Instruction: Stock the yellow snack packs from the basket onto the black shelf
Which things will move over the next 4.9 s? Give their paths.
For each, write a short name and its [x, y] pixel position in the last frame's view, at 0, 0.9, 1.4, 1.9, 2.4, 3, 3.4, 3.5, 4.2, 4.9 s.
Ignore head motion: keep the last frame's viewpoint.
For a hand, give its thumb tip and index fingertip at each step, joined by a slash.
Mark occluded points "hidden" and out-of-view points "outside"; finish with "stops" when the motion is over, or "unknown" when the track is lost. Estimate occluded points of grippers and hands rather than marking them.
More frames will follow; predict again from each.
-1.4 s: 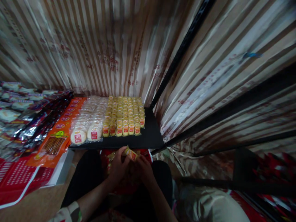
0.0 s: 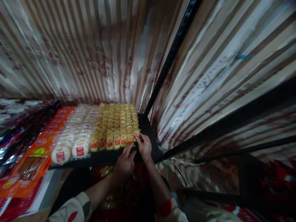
left hand: [131, 159]/[137, 152] [133, 151]/[140, 144] [133, 150]/[139, 142] [134, 150]/[138, 142] [134, 149]/[137, 141] [135, 149]/[138, 141] [136, 150]/[137, 140] [136, 150]/[138, 140] [133, 151]/[138, 146] unknown
right hand: [137, 137]/[138, 134] [138, 138]/[138, 137] [146, 134]/[142, 132] [143, 127]/[138, 123] [143, 122]/[137, 119] [143, 115]/[134, 113] [138, 108]/[131, 109] [138, 107]/[131, 109] [149, 142]/[144, 138] [120, 183]/[119, 178]

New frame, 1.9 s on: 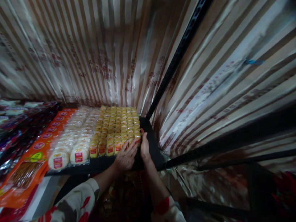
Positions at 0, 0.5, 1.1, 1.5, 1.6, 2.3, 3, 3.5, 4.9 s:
right hand: [145, 133]/[139, 128] [145, 127]/[139, 124] [145, 120]/[135, 118] [139, 112]/[133, 113] [139, 112]/[132, 113] [152, 150]/[146, 145] [119, 191]/[118, 186] [116, 194]/[113, 186] [135, 177]/[137, 165]

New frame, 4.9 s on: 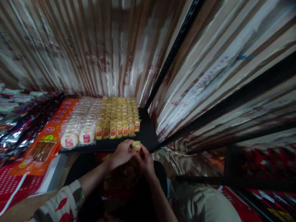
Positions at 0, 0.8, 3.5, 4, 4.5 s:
yellow snack pack: [136, 146] [138, 129] stops
left hand: [135, 148]/[136, 146] [133, 143]/[137, 139] [113, 174]/[116, 171] [111, 161]/[114, 159] [111, 165]/[112, 159]
right hand: [136, 153]/[137, 144] [140, 131]/[140, 127] unknown

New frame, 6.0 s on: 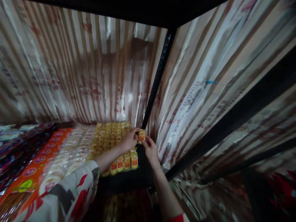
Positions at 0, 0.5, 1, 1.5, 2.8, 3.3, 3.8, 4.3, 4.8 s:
yellow snack pack: [142, 136] [138, 128] [133, 128] stops
yellow snack pack: hidden hidden hidden hidden hidden hidden hidden [117, 202] [123, 192]
left hand: [136, 137]/[140, 129] [131, 127]/[135, 125] [131, 128]/[134, 128] [133, 135]/[138, 133] unknown
right hand: [143, 140]/[143, 136] [139, 131]/[138, 128] [135, 132]/[135, 129] [136, 134]/[135, 131] [109, 214]/[107, 202] unknown

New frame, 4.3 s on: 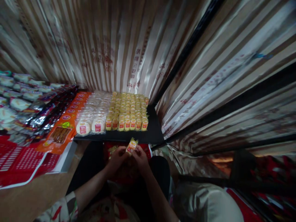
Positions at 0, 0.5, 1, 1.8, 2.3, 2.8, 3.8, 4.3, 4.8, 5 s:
yellow snack pack: [132, 146] [138, 140] [157, 108] [149, 104] stops
left hand: [129, 153]/[129, 151] [137, 139]/[140, 135] [155, 108]/[157, 102] [147, 102]/[150, 102] [148, 103]/[149, 104] [157, 119]/[163, 116] unknown
right hand: [131, 149]/[131, 148] [139, 144]/[135, 137] [157, 111]/[156, 108] [150, 106]/[150, 103] [148, 106]/[147, 103] [148, 105]/[148, 105] [127, 151]/[124, 148] unknown

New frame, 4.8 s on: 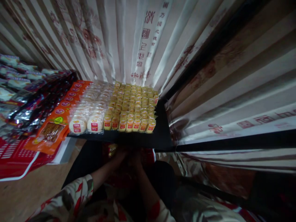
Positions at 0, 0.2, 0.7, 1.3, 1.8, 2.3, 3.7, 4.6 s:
yellow snack pack: hidden hidden [129, 155] [141, 146] [171, 112] [161, 102] [158, 102] [160, 100]
left hand: [127, 153]/[131, 147] [125, 157]/[129, 151] [124, 160]/[127, 150] [144, 147]/[140, 144] [170, 113]/[171, 109] [158, 98]/[159, 96] [160, 104]/[159, 105] [166, 126]/[171, 126]

